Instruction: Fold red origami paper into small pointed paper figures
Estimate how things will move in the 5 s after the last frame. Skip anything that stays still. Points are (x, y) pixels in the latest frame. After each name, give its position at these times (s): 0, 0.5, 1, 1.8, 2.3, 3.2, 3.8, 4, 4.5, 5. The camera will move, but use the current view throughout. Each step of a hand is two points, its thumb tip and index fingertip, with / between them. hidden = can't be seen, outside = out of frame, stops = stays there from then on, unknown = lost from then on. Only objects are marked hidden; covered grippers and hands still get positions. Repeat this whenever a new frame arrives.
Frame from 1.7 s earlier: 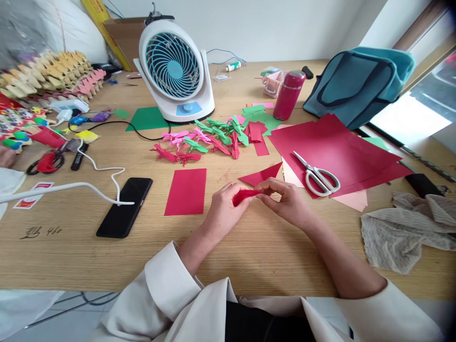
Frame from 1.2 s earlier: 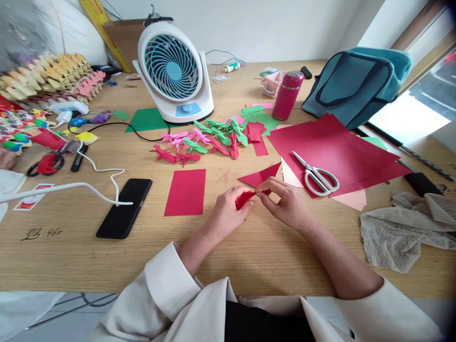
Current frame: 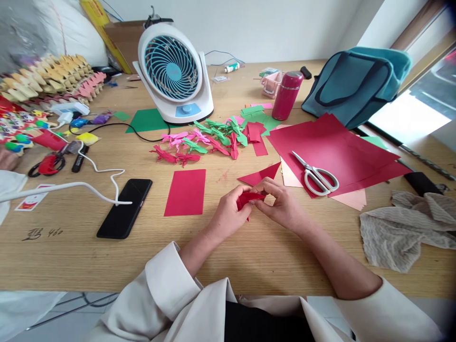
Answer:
small red folded origami figure: (247, 198) (247, 199) (248, 204) (243, 193) (249, 192) (255, 191) stops
left hand: (251, 204)/(256, 194) (255, 203)/(258, 191) (251, 200)/(256, 189) (246, 190)/(242, 174) (246, 191)/(249, 189) (247, 192)/(249, 191) (246, 191)/(248, 193) (247, 193)/(251, 192) (247, 194)/(254, 195) (247, 195)/(252, 196)
right hand: (254, 200)/(250, 197) (257, 199)/(247, 195) (257, 202)/(250, 200) (253, 196)/(251, 197) (260, 192)/(256, 194) (261, 192)/(261, 191) (257, 194)/(257, 191) (257, 193)/(257, 192) (257, 192)/(256, 196) (256, 193)/(255, 197)

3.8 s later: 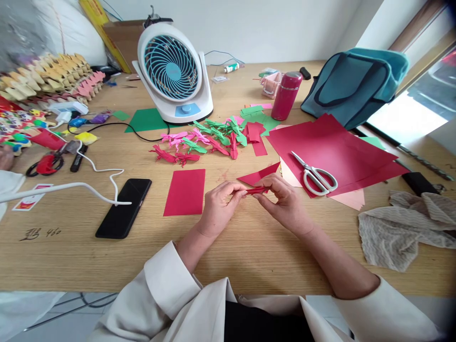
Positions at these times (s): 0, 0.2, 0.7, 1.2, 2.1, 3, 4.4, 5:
small red folded origami figure: (256, 191) (257, 191) (255, 193) (255, 193) (252, 198) (251, 201) (251, 197) (247, 196)
left hand: (246, 191)/(247, 192) (247, 193)/(250, 191) (247, 194)/(254, 194) (247, 195)/(252, 196) (247, 196)/(250, 201) (246, 197)/(249, 204) (246, 195)/(247, 200) (243, 191)/(244, 196)
right hand: (256, 193)/(256, 190) (257, 193)/(257, 192) (256, 192)/(256, 195) (256, 193)/(255, 197) (254, 197)/(256, 201) stops

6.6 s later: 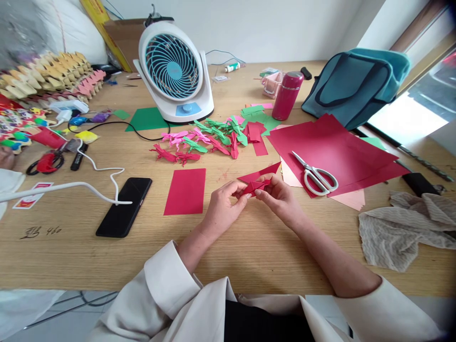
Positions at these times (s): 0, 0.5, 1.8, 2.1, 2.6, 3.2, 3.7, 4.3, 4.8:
small red folded origami figure: (253, 187) (255, 187) (249, 191) (249, 191) (251, 191) (250, 191) (254, 195) (256, 196) (253, 199)
left hand: (247, 195)/(251, 192) (247, 192)/(251, 194) (252, 201)/(250, 193) (250, 200)/(250, 191) (251, 203)/(251, 194) (248, 200)/(250, 196) (248, 205)/(255, 206) (247, 204)/(252, 209) (257, 209)/(256, 210)

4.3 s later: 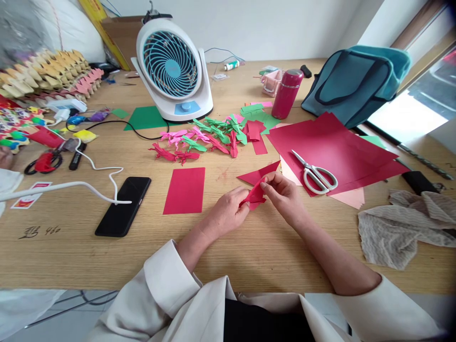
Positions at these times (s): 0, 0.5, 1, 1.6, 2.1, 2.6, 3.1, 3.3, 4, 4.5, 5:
small red folded origami figure: (255, 195) (252, 198) (242, 191) (244, 195) (251, 196) (249, 203) stops
left hand: (246, 203)/(251, 208) (256, 208)/(256, 209) (250, 196)/(252, 194) (253, 195)/(251, 192) (242, 193)/(247, 189) (246, 187)/(247, 192) (248, 190)/(245, 194) (250, 191)/(247, 195) (249, 194)/(249, 195) stops
right hand: (261, 183)/(263, 187) (257, 186)/(260, 189) (257, 185)/(257, 191) (251, 191)/(255, 193) (256, 187)/(261, 189) (250, 194)/(252, 195) (249, 195)/(252, 196) (250, 195)/(252, 197) (250, 196)/(251, 197) stops

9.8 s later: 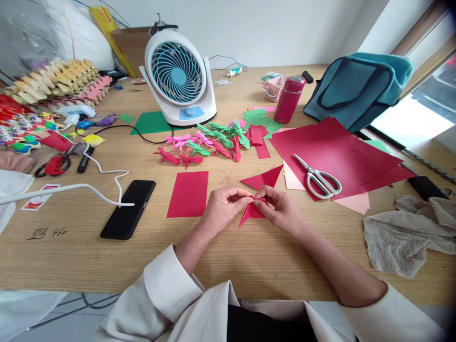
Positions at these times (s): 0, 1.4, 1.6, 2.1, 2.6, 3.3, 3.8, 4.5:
left hand: (253, 199)/(252, 198) (251, 199)/(251, 201) (250, 200)/(250, 203) (247, 191)/(249, 197) (250, 196)/(249, 202) (247, 194)/(248, 201) (250, 197)/(247, 204) (254, 195)/(254, 198)

